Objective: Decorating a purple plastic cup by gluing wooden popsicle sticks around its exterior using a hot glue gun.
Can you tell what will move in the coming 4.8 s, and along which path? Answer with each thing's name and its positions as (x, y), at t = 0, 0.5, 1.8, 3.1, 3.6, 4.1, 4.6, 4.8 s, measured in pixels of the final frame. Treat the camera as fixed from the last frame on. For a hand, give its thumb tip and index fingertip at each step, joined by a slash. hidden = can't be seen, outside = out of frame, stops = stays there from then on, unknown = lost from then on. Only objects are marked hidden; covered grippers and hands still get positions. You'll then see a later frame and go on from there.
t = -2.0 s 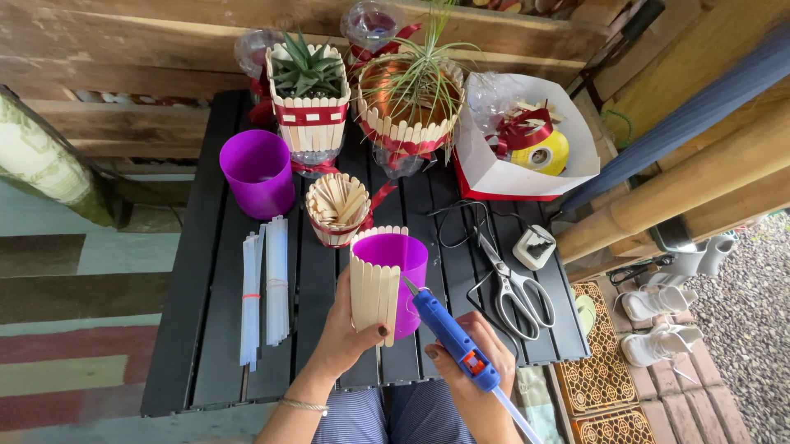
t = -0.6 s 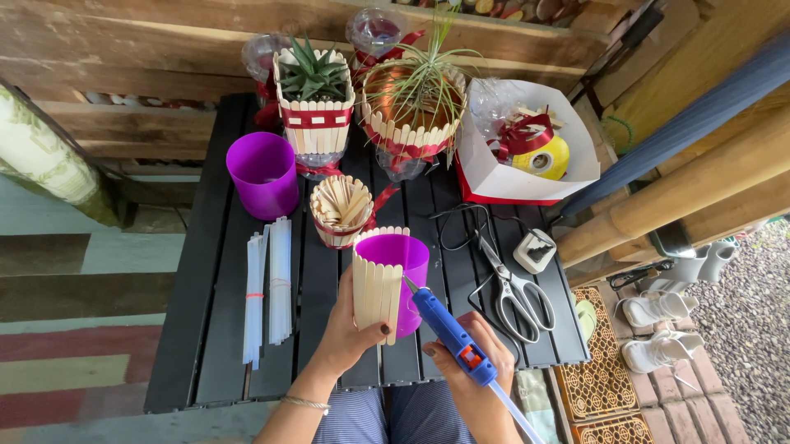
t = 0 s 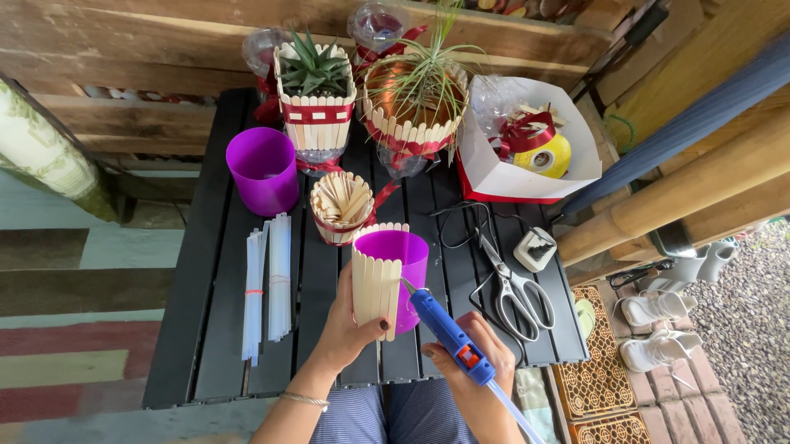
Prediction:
blue hot glue gun: (452, 335) (457, 340) (449, 331) (446, 349) (450, 336) (444, 356) (475, 364) (468, 370)
left hand: (385, 321)/(371, 257) (384, 323)/(368, 255) (384, 323)/(368, 256) (383, 320)/(366, 256) (385, 323)/(369, 256) (383, 317)/(366, 255) (382, 313)/(357, 253) (385, 316)/(353, 252)
right hand: (425, 344)/(451, 351) (427, 348)/(452, 353) (419, 340)/(450, 343) (416, 359)/(454, 363) (421, 343)/(458, 350) (413, 366)/(455, 366) (439, 373)/(464, 366) (430, 382)/(465, 373)

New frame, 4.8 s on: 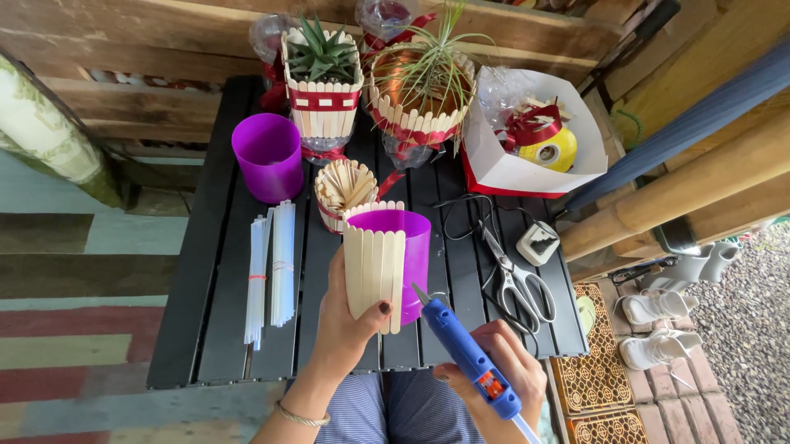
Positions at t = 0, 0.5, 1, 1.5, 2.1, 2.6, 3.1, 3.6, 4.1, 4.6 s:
purple cup partly covered with popsicle sticks: (385, 268) (391, 267) (393, 263) (390, 258) (397, 259) (389, 248) (394, 250) (390, 245) (390, 246) (399, 258)
left hand: (388, 302)/(357, 238) (391, 301)/(364, 236) (395, 298)/(364, 232) (392, 292)/(361, 229) (398, 292)/(368, 230) (390, 282)/(359, 223) (397, 284)/(365, 223) (391, 277)/(362, 221) (392, 279)/(363, 220) (396, 294)/(373, 227)
right hand: (432, 367)/(466, 359) (427, 364)/(468, 358) (428, 370)/(472, 365) (427, 370)/(472, 367) (433, 360)/(471, 359) (427, 371)/(470, 372) (429, 367)/(474, 367) (425, 374)/(471, 374) (430, 375)/(473, 377) (434, 369)/(477, 367)

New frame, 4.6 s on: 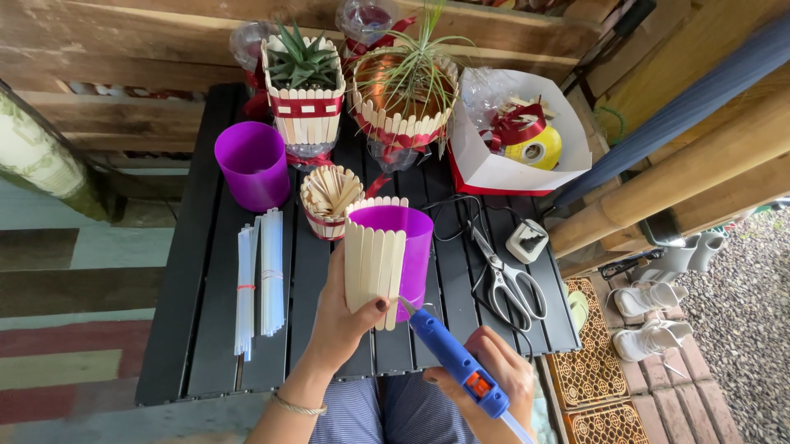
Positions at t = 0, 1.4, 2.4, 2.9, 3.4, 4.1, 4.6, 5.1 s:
purple cup partly covered with popsicle sticks: (386, 263) (384, 260) (385, 264) (389, 274) (391, 279) (392, 275) stops
blue hot glue gun: (457, 361) (456, 359) (456, 359) (462, 352) (473, 335) (471, 339) (480, 335) (475, 341)
left hand: (384, 299)/(361, 233) (384, 294)/(357, 232) (383, 301)/(359, 234) (387, 310)/(368, 243) (388, 318)/(367, 248) (390, 315)/(368, 244) (389, 316)/(368, 245) (387, 309)/(364, 241)
right hand: (425, 372)/(468, 368) (423, 369)/(468, 368) (424, 370)/(471, 370) (428, 362)/(472, 366) (438, 349)/(469, 338) (433, 351)/(482, 348) (438, 345)/(489, 348) (437, 351)/(487, 352)

